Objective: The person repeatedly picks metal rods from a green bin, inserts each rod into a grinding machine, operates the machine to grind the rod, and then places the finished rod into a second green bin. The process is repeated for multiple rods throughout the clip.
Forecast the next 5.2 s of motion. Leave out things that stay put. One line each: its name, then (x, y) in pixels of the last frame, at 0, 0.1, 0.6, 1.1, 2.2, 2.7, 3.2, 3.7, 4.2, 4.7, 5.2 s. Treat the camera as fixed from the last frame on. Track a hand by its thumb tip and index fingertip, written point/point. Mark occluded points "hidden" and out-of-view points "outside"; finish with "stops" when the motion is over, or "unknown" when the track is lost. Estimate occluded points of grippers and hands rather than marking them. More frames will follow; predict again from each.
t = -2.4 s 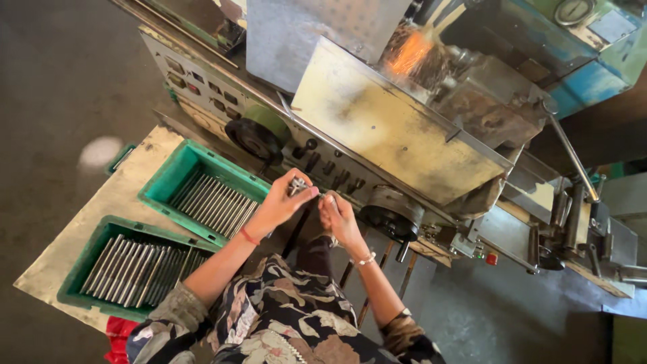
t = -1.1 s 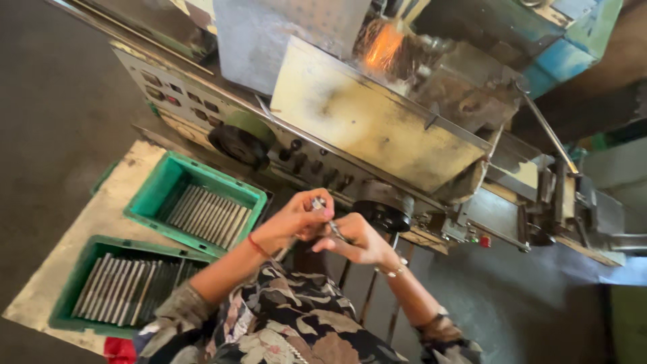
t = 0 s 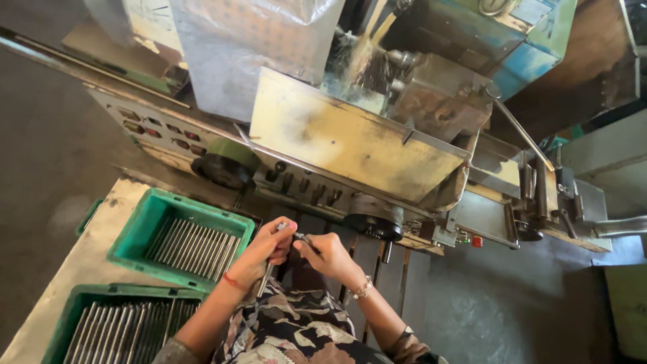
steel rod: hidden hidden (371, 46) (371, 46) (371, 48) (366, 58) (374, 52) (359, 53) stops
steel rod: (270, 263) (273, 258) (326, 186) (377, 140) (362, 79) (365, 76) (377, 57) (364, 56) stops
ring-shaped metal drive clamp: (284, 227) (287, 222) (350, 160) (406, 117) hidden hidden (365, 41) (350, 44) stops
long metal tailstock lever: (524, 133) (524, 133) (524, 133) (524, 133) (514, 137) (516, 135) (518, 131) (518, 128) (517, 127) (518, 127) (525, 120)
small metal tightening key: (308, 243) (311, 238) (364, 183) hidden hidden hidden hidden hidden hidden hidden hidden
left hand: (294, 226)/(291, 231) (298, 221)/(295, 227) (361, 161)/(355, 167) (421, 123)/(414, 123) (366, 41)/(368, 47) (368, 44)/(362, 44) (381, 41)/(365, 36) (364, 41)/(348, 38) stops
right hand: (296, 245)/(308, 252) (301, 241)/(313, 247) (355, 185)/(363, 193) (439, 163)/(440, 158) (549, 154)/(542, 174) (547, 157)/(542, 173) (554, 154)/(548, 169) (555, 155)/(549, 170) (546, 160)/(540, 175) (544, 168)/(538, 184) (531, 171)/(545, 170)

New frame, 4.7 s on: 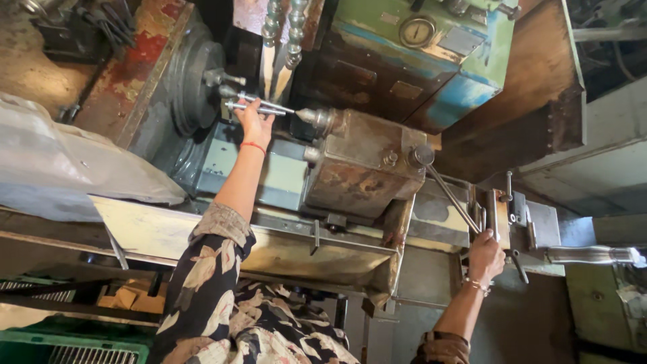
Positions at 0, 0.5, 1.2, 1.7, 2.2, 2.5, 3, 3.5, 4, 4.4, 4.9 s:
steel rod: (257, 109) (257, 108) (230, 188) (99, 326) outside outside outside outside outside stops
ring-shaped metal drive clamp: (231, 105) (230, 104) (230, 174) (102, 317) outside outside outside (139, 361) (230, 354) outside (233, 363)
long metal tailstock lever: (453, 198) (458, 200) (451, 215) stops
left hand: (259, 90)/(244, 86) (259, 89)/(241, 84) (254, 186)/(244, 201) (123, 305)/(113, 314) (68, 355)/outside outside outside outside outside outside outside
right hand: (488, 226)/(484, 240) (474, 232)/(490, 228) (397, 308)/(386, 310) (202, 307)/(197, 309) (93, 354)/outside outside outside (175, 359)/(171, 348) (254, 359)/(252, 350) outside/(249, 362) outside/(253, 362)

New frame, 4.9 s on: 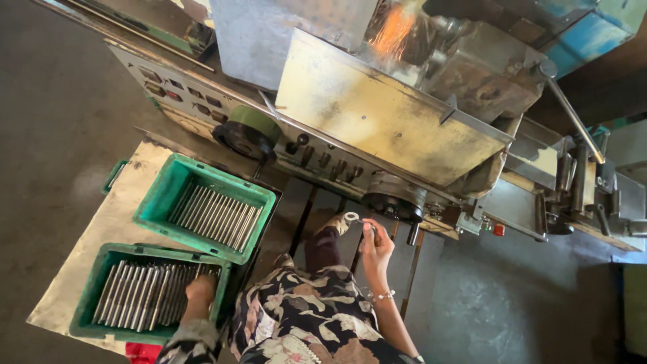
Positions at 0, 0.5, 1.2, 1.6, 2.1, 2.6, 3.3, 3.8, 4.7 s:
steel rod: hidden (195, 278) (229, 235) (309, 192) (311, 220) (299, 227) (310, 223) (338, 215) (334, 218)
ring-shaped metal drive clamp: (351, 216) (349, 217) (338, 200) (323, 178) (323, 211) (314, 190) (322, 193) (343, 206) (352, 185)
small metal tightening key: hidden hidden hidden hidden hidden (338, 202) (348, 209) (368, 223) (374, 209)
left hand: (216, 269)/(216, 274) (227, 264)/(218, 277) (211, 237)/(212, 228) (317, 194)/(316, 180) (331, 225)/(329, 206) (327, 193)/(320, 198) (339, 199)/(333, 199) (366, 214)/(355, 209) (371, 195)/(364, 196)
right hand: (366, 226)/(364, 223) (364, 226)/(360, 222) (353, 207)/(350, 203) (347, 188)/(338, 184) (344, 199)/(345, 218) (335, 205)/(340, 202) (342, 207)/(346, 198) (360, 225)/(368, 220) (366, 215)/(363, 229)

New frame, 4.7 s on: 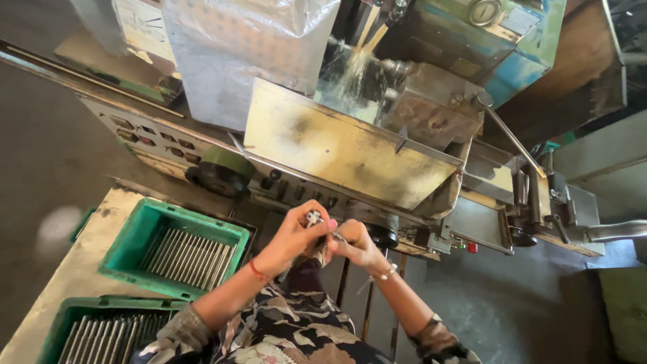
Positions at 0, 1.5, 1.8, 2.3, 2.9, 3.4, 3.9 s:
steel rod: (297, 250) (363, 77) (364, 81) (372, 64) (362, 57) stops
ring-shaped metal drive clamp: hidden (341, 50) (344, 52) (347, 51) (332, 55) (331, 56) (369, 42)
ring-shaped metal drive clamp: (313, 216) hidden hidden (355, 53) (342, 51) (341, 51) (357, 32)
left hand: (332, 224)/(326, 225) (363, 48)/(358, 45) (367, 52)/(358, 51) (371, 52)/(357, 48) (359, 46)/(340, 44) (355, 47)/(338, 46) (383, 52)/(377, 60)
right hand: (331, 243)/(331, 258) (538, 161)/(531, 181) (541, 160)/(536, 177) (548, 157)/(540, 175) (547, 160)/(538, 175) (546, 169)/(538, 179) (448, 247)/(433, 249)

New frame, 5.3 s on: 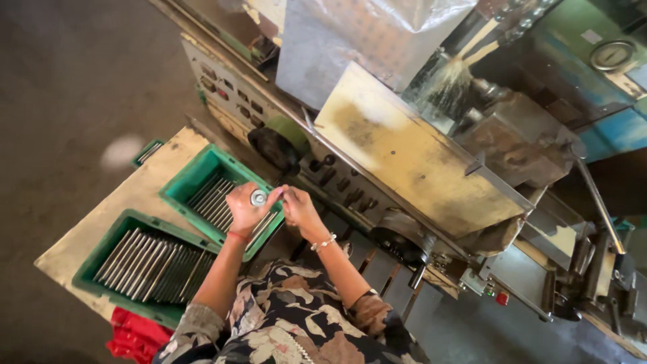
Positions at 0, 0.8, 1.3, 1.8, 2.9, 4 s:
steel rod: (257, 200) (259, 204) (257, 229) stops
steel rod: hidden hidden hidden hidden (202, 274) (319, 217)
ring-shaped metal drive clamp: (259, 197) (265, 155) (341, 209) (349, 241) (342, 243) (330, 205)
left hand: (280, 189)/(259, 200) (274, 192)/(267, 198) (254, 230)/(258, 229) (216, 254)/(210, 250) (214, 262)/(217, 250) (332, 219)/(332, 196)
right hand: (284, 185)/(281, 201) (292, 163)/(285, 163) (363, 220)/(360, 216) (370, 251)/(366, 248) (359, 254)/(358, 250) (348, 219)/(346, 213)

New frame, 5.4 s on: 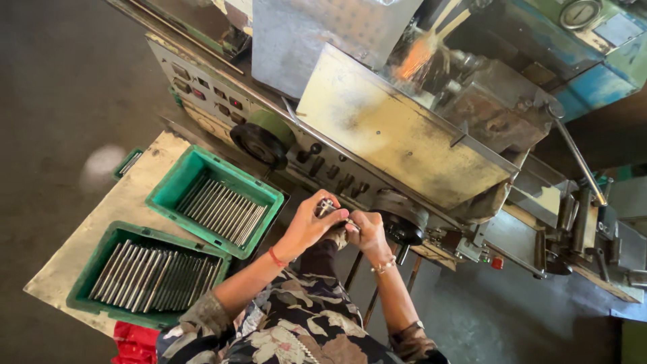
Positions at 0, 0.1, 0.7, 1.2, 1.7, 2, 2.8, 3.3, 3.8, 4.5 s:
steel rod: hidden hidden hidden hidden hidden (455, 31) (448, 34) (443, 44) (450, 43) (438, 37)
steel rod: (319, 213) (324, 214) (311, 233) (314, 245) (339, 203) (397, 160) (422, 75) (426, 74) (438, 58) (429, 48)
ring-shaped metal drive clamp: (327, 205) (329, 207) (336, 206) (337, 209) (363, 172) (430, 141) hidden hidden (427, 42) (412, 37)
long metal tailstock lever: (580, 161) (580, 161) (580, 161) (580, 161) (580, 161) (580, 161) (561, 168) (562, 171) (562, 172) (556, 177)
small metal tightening key: (352, 225) (355, 227) (354, 233) (362, 228) (385, 194) (445, 170) hidden hidden hidden hidden
left hand: (346, 213)/(337, 209) (349, 214)/(339, 210) (348, 212)/(344, 212) (355, 211)/(346, 215) (376, 175)/(370, 180) (446, 146)/(432, 152) (436, 41)/(429, 30) (439, 43)/(430, 34) (449, 44)/(431, 34) (435, 34)/(413, 26)
right hand: (344, 223)/(351, 220) (348, 224)/(355, 222) (344, 240)/(339, 246) (354, 235)/(348, 249) (375, 195)/(371, 213) (430, 168)/(430, 184) (599, 182)/(585, 202) (601, 187)/(591, 204) (608, 185)/(598, 199) (591, 196)/(579, 211)

